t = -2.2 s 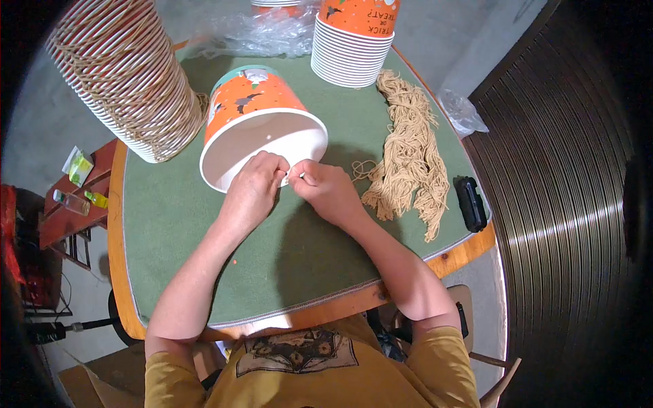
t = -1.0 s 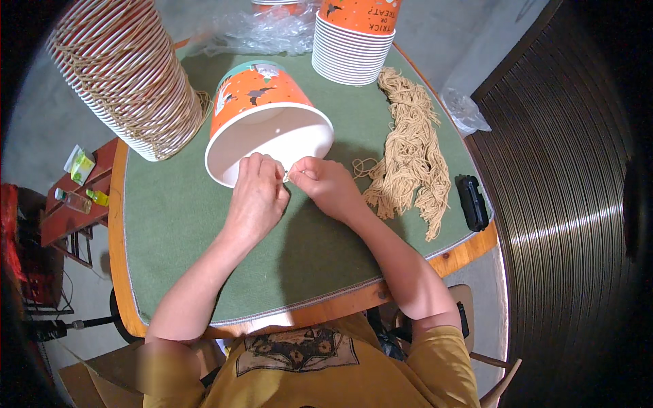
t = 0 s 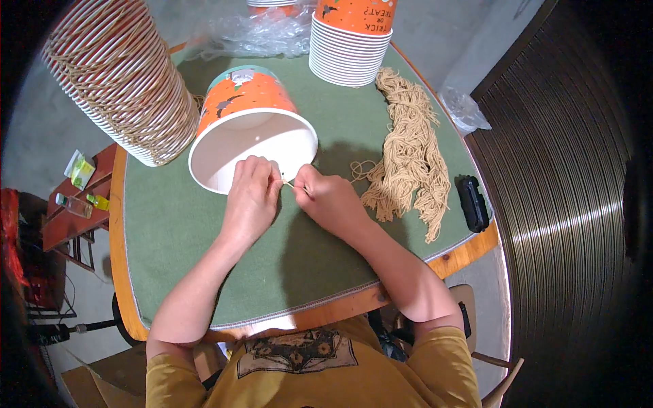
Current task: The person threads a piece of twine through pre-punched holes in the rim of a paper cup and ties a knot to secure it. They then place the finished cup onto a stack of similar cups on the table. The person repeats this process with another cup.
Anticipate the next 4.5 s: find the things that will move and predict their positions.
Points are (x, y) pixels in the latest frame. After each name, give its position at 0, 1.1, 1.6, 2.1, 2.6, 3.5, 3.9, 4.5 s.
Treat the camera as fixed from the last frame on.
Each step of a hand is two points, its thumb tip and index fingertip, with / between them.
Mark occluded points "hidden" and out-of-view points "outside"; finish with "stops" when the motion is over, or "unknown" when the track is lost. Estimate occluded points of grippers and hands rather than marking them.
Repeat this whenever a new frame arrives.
orange Halloween paper cup: (251, 129) (253, 129) (261, 120) (241, 115) (242, 110) (241, 108) (243, 110) (246, 109)
piece of tan twine: (297, 187) (298, 192) (293, 185) (285, 175) (277, 150) (277, 157) (270, 162) (283, 153)
left hand: (276, 183)/(270, 179) (270, 182)/(274, 173) (277, 186)/(279, 164) (259, 177)/(259, 166) (257, 166)/(255, 161) (259, 162)/(261, 144) (239, 166)/(241, 151) (253, 180)/(244, 160)
right hand: (298, 188)/(303, 184) (295, 196)/(298, 195) (296, 195)/(298, 195) (290, 186)/(293, 183) (285, 158)/(296, 145) (277, 161)/(283, 162) (274, 170)/(281, 161) (283, 155)/(287, 151)

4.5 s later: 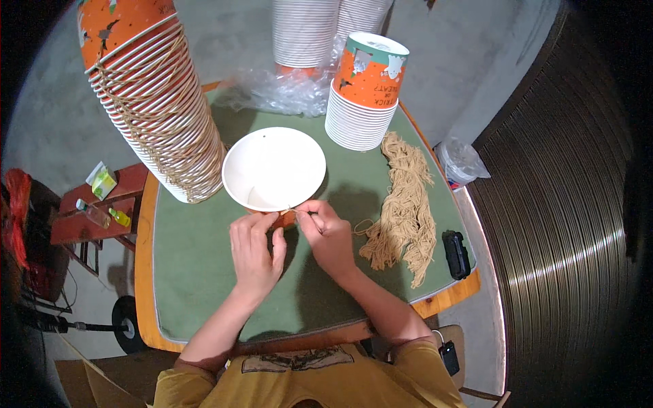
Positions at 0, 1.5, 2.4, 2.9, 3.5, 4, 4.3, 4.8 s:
piece of tan twine: (301, 211) (300, 199) (276, 229) (279, 232) (287, 235) (276, 232) (273, 230) (285, 239)
left hand: (276, 230)/(272, 216) (280, 225)/(275, 213) (265, 230)/(263, 224) (268, 236)/(264, 236) (269, 236)/(265, 231) (261, 232)/(257, 234) (253, 225)/(250, 229) (254, 240)/(249, 233)
right hand: (300, 213)/(304, 209) (308, 204)/(305, 198) (282, 234)/(279, 232) (284, 236)/(284, 233) (283, 238)/(283, 233) (284, 238)/(283, 233) (284, 236)/(284, 233) (301, 256)/(303, 256)

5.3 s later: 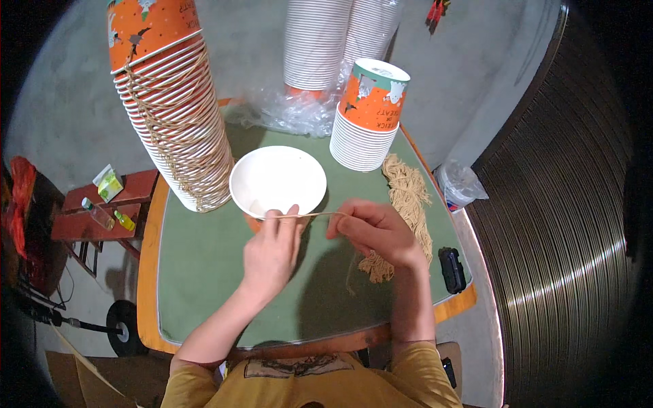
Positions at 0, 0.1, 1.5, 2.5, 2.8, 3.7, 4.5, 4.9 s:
piece of tan twine: (316, 214) (313, 212) (305, 190) (310, 185) (309, 185) (317, 177) stops
left hand: (293, 231)/(292, 209) (275, 225)/(274, 211) (320, 238)/(321, 233) (301, 233)/(298, 245) (298, 231)/(295, 242) (293, 206)/(293, 194) (283, 208)/(284, 193) (288, 212)/(291, 196)
right hand: (338, 220)/(331, 234) (337, 220)/(330, 234) (328, 194)/(315, 213) (307, 232)/(306, 227) (313, 228)/(314, 225) (324, 199)/(328, 196) (311, 211)/(319, 204) (314, 212)/(321, 206)

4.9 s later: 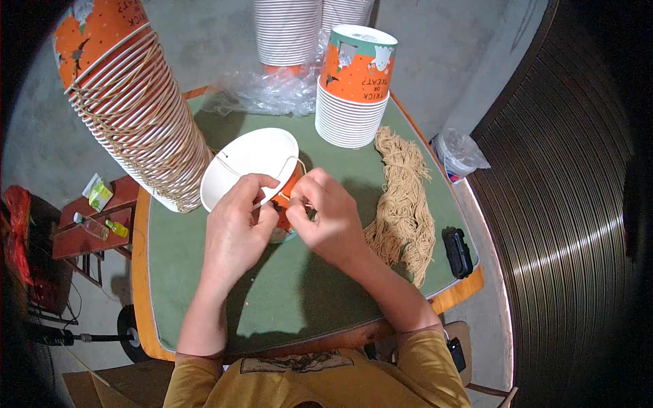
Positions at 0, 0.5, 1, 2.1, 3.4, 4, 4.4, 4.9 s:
orange Halloween paper cup: (253, 173) (254, 174) (250, 177) (246, 206) (264, 218) (261, 217) stops
piece of tan twine: (295, 158) (298, 158) (294, 160) (291, 191) (280, 244) (272, 242) stops
left hand: (266, 207)/(268, 188) (269, 210)/(274, 185) (272, 200)/(276, 189) (295, 218)/(290, 215) (307, 253)/(302, 253) (291, 244)/(294, 239) (290, 242)/(291, 235) (297, 244)/(292, 245)
right hand: (296, 204)/(303, 196) (296, 203)/(303, 197) (292, 204)/(300, 198) (304, 210)/(314, 210) (308, 241)/(315, 253) (307, 243)/(313, 251) (304, 239)/(309, 249) (304, 237)/(310, 249)

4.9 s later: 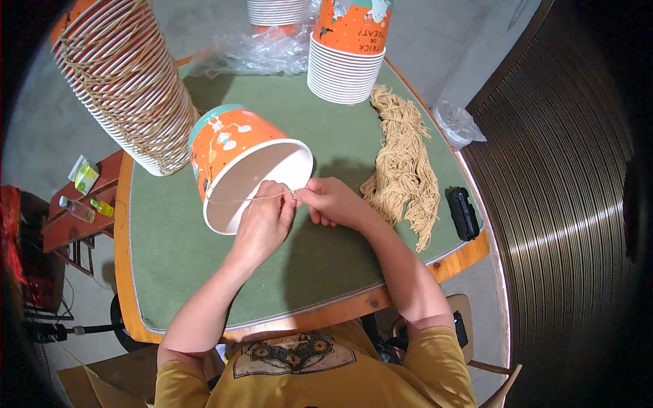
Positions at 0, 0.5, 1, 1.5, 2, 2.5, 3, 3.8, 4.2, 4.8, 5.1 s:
orange Halloween paper cup: (250, 167) (248, 170) (250, 168) (255, 160) (260, 152) (255, 145) (269, 141) stops
piece of tan twine: (260, 197) (260, 199) (262, 201) (260, 197) (239, 188) (243, 186) (264, 184) (252, 179) stops
left hand: (289, 201)/(283, 203) (292, 200)/(291, 202) (294, 202)/(295, 196) (294, 196)/(294, 191) (290, 191)/(293, 185) (289, 184)/(290, 169) (302, 183)/(299, 178) (303, 181)/(298, 186) (304, 180)/(299, 189) (302, 184)/(298, 185) (297, 184)/(296, 182)
right hand: (297, 194)/(303, 209) (299, 196)/(305, 206) (302, 196)/(308, 207) (304, 205)/(308, 196) (261, 186)/(250, 193) (270, 148)/(254, 154) (291, 140)/(277, 148) (308, 173)/(304, 161) (311, 184)/(316, 178) (313, 186)/(313, 186) (311, 182)/(313, 178)

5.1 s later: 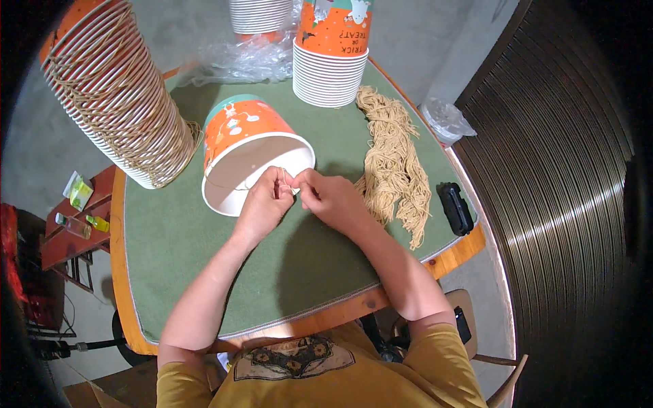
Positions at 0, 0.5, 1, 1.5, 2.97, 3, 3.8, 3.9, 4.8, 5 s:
piece of tan twine: (239, 189) (240, 188) (241, 188) (284, 177) (278, 168) (279, 169) (287, 190) (288, 190) (233, 190) (237, 190)
left hand: (287, 191)/(286, 188) (289, 187)/(281, 186) (291, 189)/(283, 191) (281, 178)/(279, 186) (273, 164)/(277, 174) (274, 164)/(278, 173) (284, 190)/(282, 194) (285, 190)/(283, 194) (287, 202)/(282, 198) (287, 204)/(283, 200)
right hand: (300, 187)/(302, 183) (298, 188)/(297, 182) (298, 189)/(303, 185) (300, 193)/(305, 187) (305, 202)/(310, 195) (305, 202)/(310, 195) (299, 213)/(304, 205) (299, 213)/(304, 205) (296, 202)/(304, 198) (295, 201)/(303, 198)

